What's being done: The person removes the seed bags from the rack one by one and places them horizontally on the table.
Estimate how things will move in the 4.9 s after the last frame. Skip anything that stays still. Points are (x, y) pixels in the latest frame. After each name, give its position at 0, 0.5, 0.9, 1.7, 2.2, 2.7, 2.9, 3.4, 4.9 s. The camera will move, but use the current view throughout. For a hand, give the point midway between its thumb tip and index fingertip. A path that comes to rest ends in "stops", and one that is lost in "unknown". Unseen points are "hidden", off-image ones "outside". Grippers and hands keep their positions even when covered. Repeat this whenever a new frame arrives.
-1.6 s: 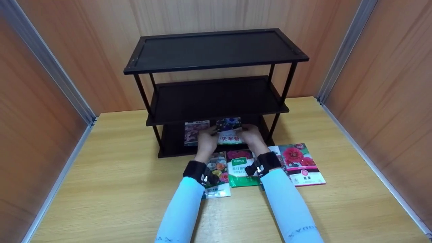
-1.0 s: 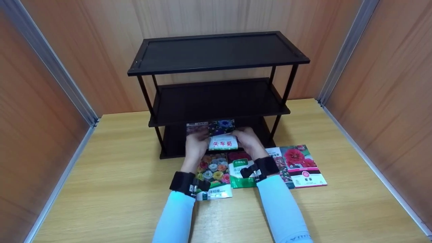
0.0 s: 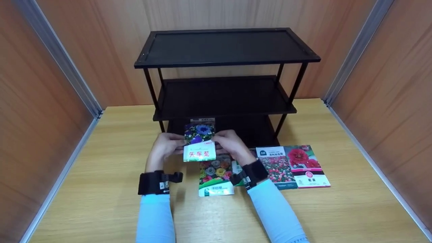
blue cornflower seed bag with red lettering: (199, 142) (188, 145) (180, 153) (182, 166) (183, 169) (183, 170) stops
left hand: (181, 140) (170, 143) (163, 151) (165, 165) (167, 168) (168, 169) (168, 170) (169, 170) (173, 143)
right hand: (208, 140) (197, 143) (191, 149) (191, 165) (193, 168) (193, 169) (194, 169) (197, 167) (197, 149)

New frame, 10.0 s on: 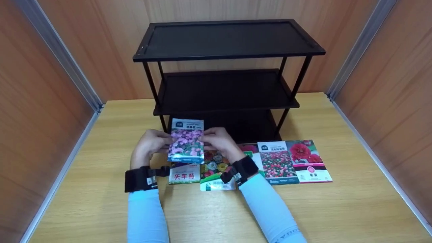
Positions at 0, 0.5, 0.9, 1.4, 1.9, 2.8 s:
seed bag with pink-purple flowers: (186, 141) (172, 148) (157, 159) (152, 166) (153, 170) hidden
left hand: (170, 140) (154, 147) (140, 158) (133, 168) (134, 171) unknown
right hand: (197, 137) (183, 145) (169, 156) (163, 165) (163, 167) unknown

